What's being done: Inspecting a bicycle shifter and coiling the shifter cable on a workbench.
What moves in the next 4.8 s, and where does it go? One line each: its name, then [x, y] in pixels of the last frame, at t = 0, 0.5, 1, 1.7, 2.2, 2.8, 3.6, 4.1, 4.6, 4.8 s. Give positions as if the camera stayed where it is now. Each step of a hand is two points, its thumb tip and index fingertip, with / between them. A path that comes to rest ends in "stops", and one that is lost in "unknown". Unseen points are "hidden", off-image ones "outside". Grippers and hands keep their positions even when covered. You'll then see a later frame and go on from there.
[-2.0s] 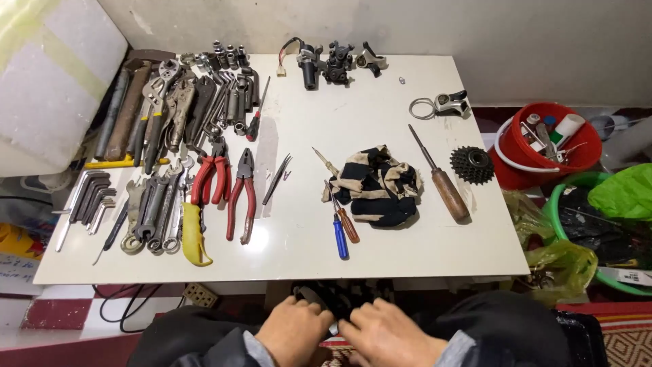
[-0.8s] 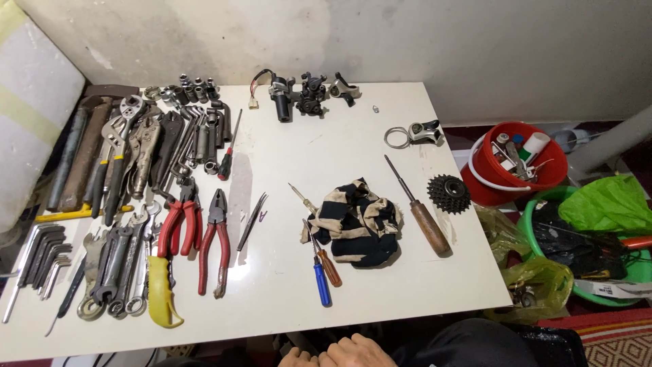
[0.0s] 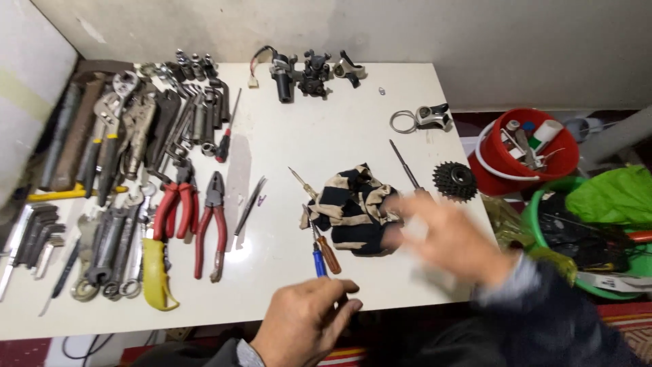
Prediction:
black and silver bicycle shifter with attached cable: [432, 117] [431, 112] [428, 111] [349, 214] [309, 218] [297, 227] [298, 230] [309, 236] [317, 243] [320, 243]
left hand: [357, 302]/[354, 289] [342, 227]/[346, 226] [334, 212]/[340, 211] [342, 236]/[356, 232] [287, 226]/[303, 197] [270, 210]/[301, 201] [267, 217]/[294, 197] [280, 231]/[302, 202] [289, 228]/[310, 206] [294, 228]/[313, 211]
right hand: [388, 239]/[382, 205] [433, 119]/[446, 92] [431, 122]/[439, 105] [350, 231]/[363, 200] [326, 256]/[332, 217] [302, 261]/[306, 237] [328, 241]/[318, 223] [336, 245]/[330, 235] [342, 246]/[340, 239] [346, 245]/[339, 237]

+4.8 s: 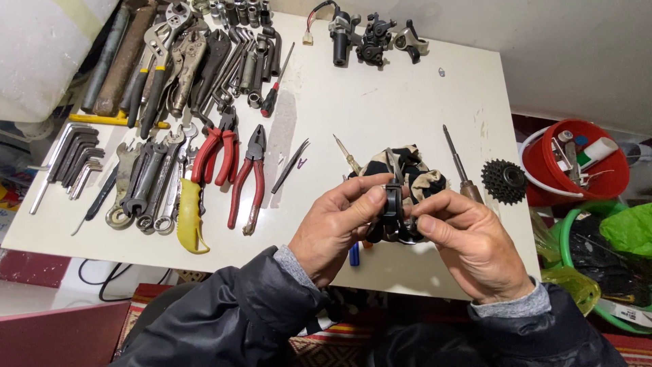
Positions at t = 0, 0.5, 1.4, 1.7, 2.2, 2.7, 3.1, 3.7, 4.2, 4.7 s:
black and silver bicycle shifter with attached cable: [395, 214] [395, 211] [391, 228] [382, 240] [373, 239] [375, 236] [368, 234] [372, 239] [369, 246] [366, 250]
left hand: [381, 192]/[394, 179] [382, 196]/[390, 174] [379, 207]/[411, 191] [394, 200]/[403, 200] [382, 192]/[395, 196] [386, 194]/[391, 212] [387, 190]/[389, 206] [397, 204]/[400, 211] [392, 204]/[392, 218] [394, 209]/[390, 225]
right hand: [422, 222]/[415, 212] [421, 222]/[413, 209] [435, 200]/[422, 179] [430, 205]/[442, 188] [421, 212]/[431, 181] [418, 210]/[426, 173] [422, 215]/[421, 181] [417, 224]/[404, 190] [437, 199]/[413, 198] [443, 192]/[430, 209]

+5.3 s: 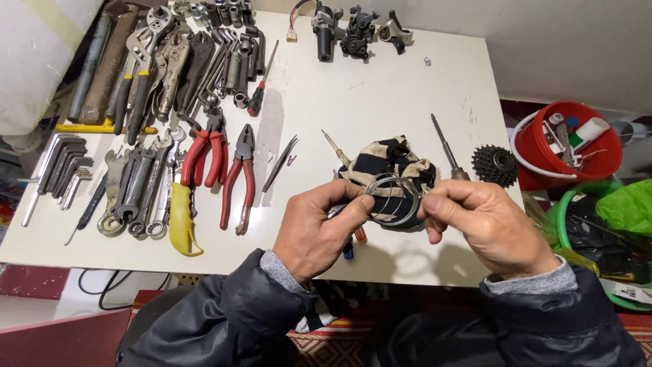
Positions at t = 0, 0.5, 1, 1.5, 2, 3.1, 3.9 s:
black and silver bicycle shifter with attached cable: [340, 226] [345, 218] [355, 228] [346, 260] [347, 265] [356, 262] [351, 254]
left hand: [370, 199]/[369, 210] [373, 209]/[369, 217] [378, 220]/[395, 222] [377, 216]/[383, 205] [381, 220]/[380, 220] [382, 213]/[382, 222] [379, 209]/[384, 211]
right hand: [426, 201]/[420, 222] [432, 182]/[426, 195] [405, 208]/[383, 179] [393, 214]/[385, 210] [402, 208]/[391, 208] [451, 179]/[427, 179] [480, 175]/[445, 180]

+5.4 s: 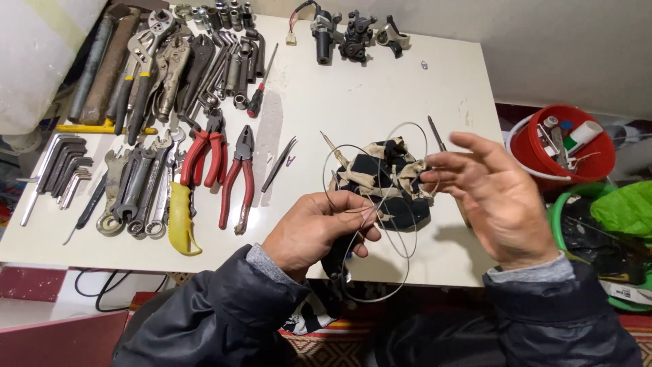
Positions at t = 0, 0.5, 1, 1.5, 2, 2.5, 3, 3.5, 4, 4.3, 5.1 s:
left hand: [372, 214]/[378, 219] [375, 222]/[384, 220] [372, 213]/[375, 217] [372, 216]/[374, 219] [370, 217]/[375, 224] [368, 207]/[373, 212] [363, 206]/[367, 210] [364, 214]/[364, 218] [363, 213]/[360, 216] [355, 206]/[354, 206] [362, 200]/[361, 200]
right hand: [465, 169]/[450, 137] [448, 185]/[435, 179] [432, 204]/[426, 190] [440, 190]/[432, 180] [432, 204]/[424, 195] [420, 195]/[426, 186] [424, 191]/[413, 181] [374, 229]/[400, 184] [405, 191]/[413, 199] [450, 163]/[451, 179] [409, 189]/[417, 179]

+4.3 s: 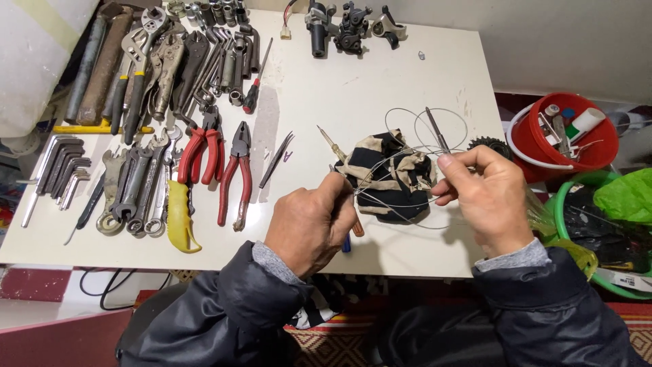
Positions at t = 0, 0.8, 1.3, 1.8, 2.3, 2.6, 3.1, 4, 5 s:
black and silver bicycle shifter with attached cable: hidden hidden hidden [335, 253] [325, 249] [328, 255] [334, 252] [337, 249] [309, 294]
left hand: [347, 200]/[346, 200] [354, 194]/[354, 194] [372, 215]/[375, 206] [372, 213]/[382, 189] [354, 197]/[363, 176] [358, 213]/[368, 178] [364, 220]/[372, 188] [368, 184]/[379, 204] [380, 251]/[382, 251]
right hand: [443, 154]/[444, 170] [400, 182]/[408, 171] [419, 175]/[400, 169] [376, 228]/[373, 201] [399, 200]/[412, 163] [384, 207]/[385, 197] [477, 147]/[517, 115] [442, 189]/[445, 144] outside

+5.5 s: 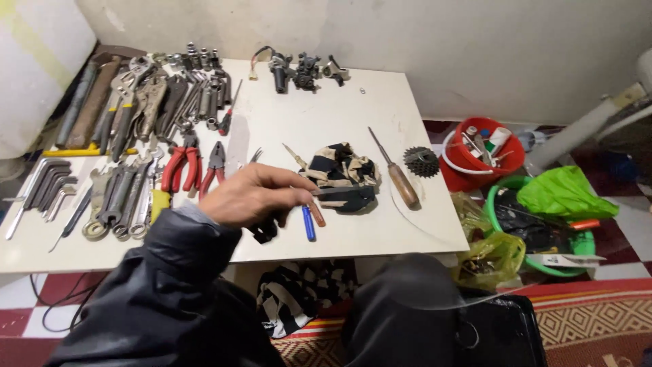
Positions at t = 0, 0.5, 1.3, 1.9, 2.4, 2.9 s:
black and silver bicycle shifter with attached cable: [264, 228] [303, 207] hidden hidden hidden hidden
left hand: [308, 196]/[318, 188] [348, 178]/[352, 177] [497, 226]/[500, 225] [479, 243]/[479, 242] [465, 222]/[465, 220] [399, 174]/[398, 171]

